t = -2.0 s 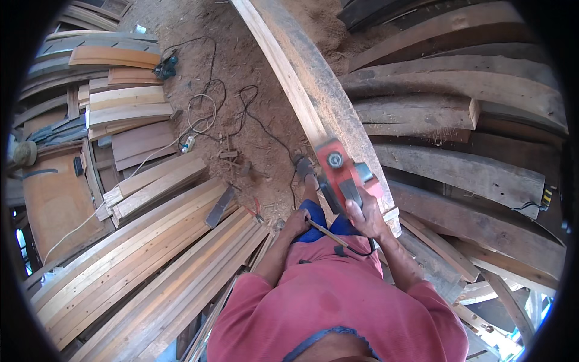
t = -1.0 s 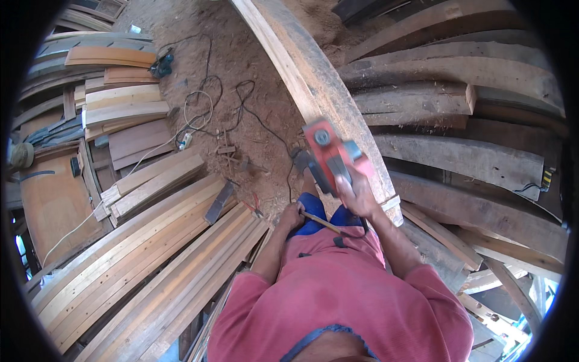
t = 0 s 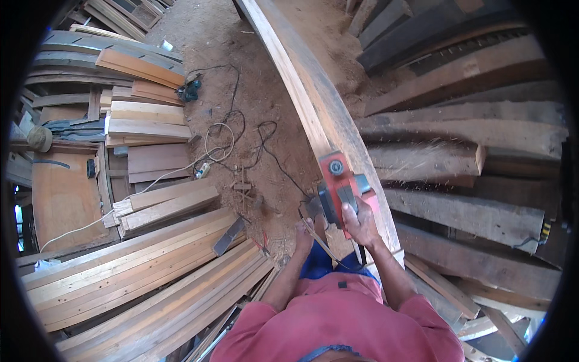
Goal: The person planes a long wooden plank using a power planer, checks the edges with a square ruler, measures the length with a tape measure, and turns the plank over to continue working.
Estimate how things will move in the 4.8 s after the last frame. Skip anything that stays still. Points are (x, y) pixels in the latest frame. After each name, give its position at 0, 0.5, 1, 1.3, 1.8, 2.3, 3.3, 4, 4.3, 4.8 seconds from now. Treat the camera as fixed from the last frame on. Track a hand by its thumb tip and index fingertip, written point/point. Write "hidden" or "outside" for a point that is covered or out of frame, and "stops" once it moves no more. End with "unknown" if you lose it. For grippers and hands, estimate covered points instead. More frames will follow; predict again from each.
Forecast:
red electric power planer: (344, 190) (290, 66) (285, 59) (325, 149) (302, 106) (269, 37) (294, 77) (385, 222) (389, 219) (393, 228)
long pale wooden plank: (299, 95) (309, 120) (309, 118) (294, 89) (281, 65) (287, 80) (269, 41) (291, 87) (282, 84) (304, 94)
left hand: (314, 224)/(311, 223) (331, 176)/(329, 182) (333, 177)/(324, 178) (347, 218)/(340, 202) (328, 180)/(328, 185) (329, 166)/(320, 162) (301, 202)/(297, 198) (343, 172)/(330, 169) (325, 175)/(319, 173) (264, 201)/(333, 163)
right hand: (345, 205)/(345, 207) (283, 48)/(286, 59) (276, 41)/(278, 54) (327, 156)/(328, 160) (298, 104)/(302, 111) (260, 20)/(264, 30) (285, 66)/(288, 75) (380, 222)/(382, 226) stops

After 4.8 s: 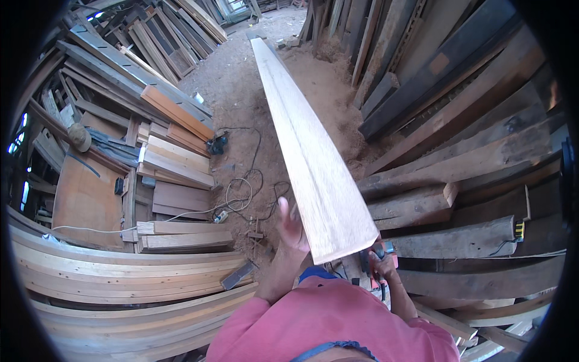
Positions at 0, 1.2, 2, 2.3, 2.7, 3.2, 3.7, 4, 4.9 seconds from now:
red electric power planer: (380, 261) (379, 261) (369, 238) (354, 232) (341, 251) (319, 183) (345, 268) (332, 218) (333, 232)
long pale wooden plank: (309, 154) (304, 139) (303, 163) (310, 171) (313, 180) (303, 150) (317, 192) (311, 174) (311, 171)
left hand: (284, 203)/(321, 188) (326, 207)/(340, 196) (340, 237)/(335, 239) (318, 224)/(329, 225) (319, 239)/(332, 239) (321, 240)/(331, 242) (319, 242)/(332, 245) (318, 242)/(330, 243) (344, 290)/(346, 289)
right hand: (371, 253)/(372, 257) (371, 254)/(371, 259) (371, 242)/(372, 240) (356, 238)/(355, 247) (339, 267)/(343, 263) (315, 174)/(318, 188) (345, 284)/(347, 279) (331, 220)/(332, 222) (330, 246)/(333, 247)

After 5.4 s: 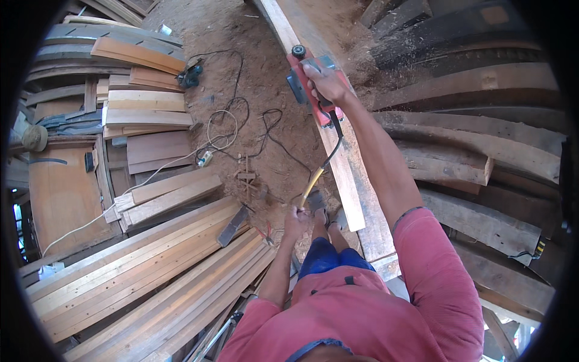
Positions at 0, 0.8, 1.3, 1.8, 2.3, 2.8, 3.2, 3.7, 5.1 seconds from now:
red electric power planer: (314, 83) (328, 126) (278, 16) (275, 16) (323, 129) (265, 8) (263, 9) (319, 106) (366, 243)
long pale wooden plank: (331, 145) (331, 145) (298, 61) (297, 63) (295, 62) (291, 51) (291, 56) (334, 156) (334, 156)
left hand: (305, 212)/(301, 212) (290, 172)/(292, 173) (327, 134)/(316, 127) (328, 135)/(320, 128) (346, 205)/(347, 199) (323, 125)/(313, 121) (326, 128)/(315, 123) (299, 168)/(304, 166) (356, 267)/(362, 263)
right hand: (305, 66)/(308, 82) (325, 133)/(328, 138) (269, 2)/(275, 12) (270, 2)/(273, 10) (320, 140)/(326, 145) outside/(262, 4) outside/(261, 1) (311, 95)/(319, 110) (364, 263)/(363, 251)

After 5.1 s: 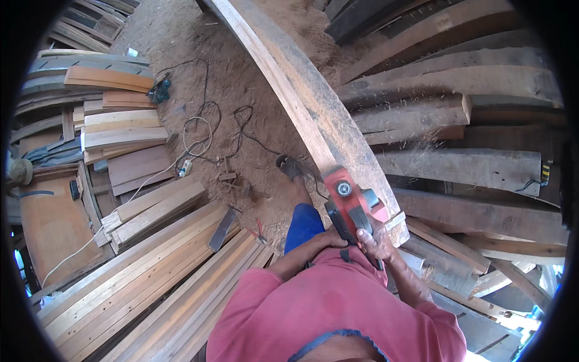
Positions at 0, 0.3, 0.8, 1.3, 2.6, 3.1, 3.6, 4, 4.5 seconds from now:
red electric power planer: (353, 208) (320, 145) (232, 29) outside outside (234, 28) (327, 162) (324, 163) (339, 130)
long pale wooden plank: (295, 109) (295, 109) (295, 109) (243, 41) (244, 36) (272, 80) (279, 85) (279, 89) (276, 92)
left hand: (353, 243)/(359, 237) (339, 232)/(345, 226) (268, 121)/(272, 127) (281, 90)/(273, 96) (282, 92)/(274, 93) (290, 112)/(284, 111) (297, 169)/(308, 170) (308, 173)/(320, 168) (323, 161)/(316, 156)
right hand: (355, 229)/(353, 218) (321, 162)/(327, 168) (229, 24)/(237, 36) outside outside (231, 18)/(236, 28) (333, 186)/(332, 167) (327, 183)/(328, 174) (356, 134)/(348, 140)

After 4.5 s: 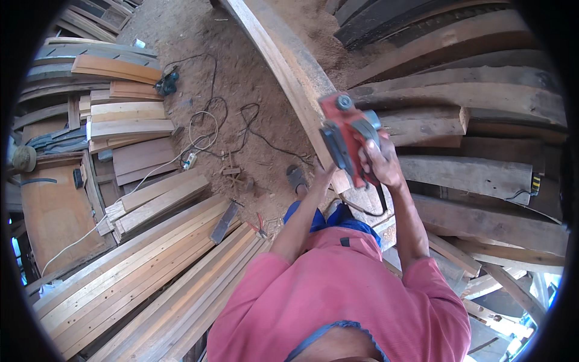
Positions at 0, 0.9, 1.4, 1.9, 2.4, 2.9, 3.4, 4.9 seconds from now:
red electric power planer: (351, 136) (381, 194) (380, 192) (382, 193) (379, 194) (380, 202) (384, 193) (380, 192)
long pale wooden plank: (294, 95) (277, 71) outside outside (305, 50) (279, 89) (288, 100) (287, 47)
left hand: (330, 161)/(322, 156) (237, 146)/(305, 100) (153, 25)/outside (154, 29)/outside (265, 124)/(342, 73) (326, 167)/(325, 157) (302, 179)/(305, 174) (185, 95)/(274, 20)
right hand: (365, 140)/(356, 145) (379, 190)/(380, 200) (380, 190)/(379, 194) (379, 192)/(380, 202) (375, 196)/(377, 204) (365, 189)/(373, 167) (339, 178)/(330, 172) (377, 201)/(380, 197)

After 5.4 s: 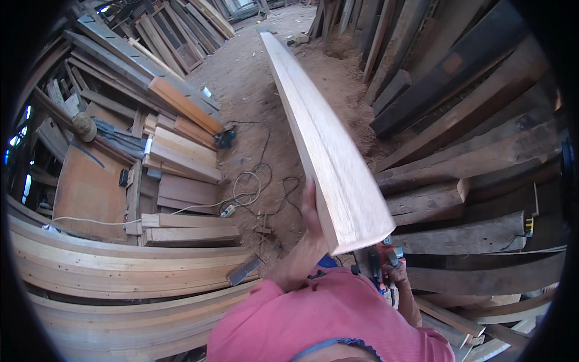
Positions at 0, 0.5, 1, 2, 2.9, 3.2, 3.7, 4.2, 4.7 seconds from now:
red electric power planer: (389, 260) (397, 253) (379, 224) (320, 131) (308, 102) (331, 150) (300, 88) (290, 69) (324, 145)
long pale wooden plank: (326, 149) (325, 156) (328, 150) (305, 103) (295, 82) (305, 100) (291, 72) (301, 93) (303, 100)
left hand: (310, 179)/(341, 169) (342, 229)/(345, 227) (352, 265)/(353, 259) (306, 188)/(306, 190) (340, 179)/(328, 168) (345, 215)/(344, 200) (337, 177)/(333, 176) (339, 181)/(334, 181) (319, 210)/(317, 209)
right hand: (384, 267)/(385, 267) (394, 261)/(395, 260) (383, 229)/(382, 234) (317, 130)/(322, 137) (312, 96)/(314, 104) (332, 154)/(335, 163) (299, 86)/(303, 93) (291, 63)/(292, 68) (323, 151)/(327, 159)

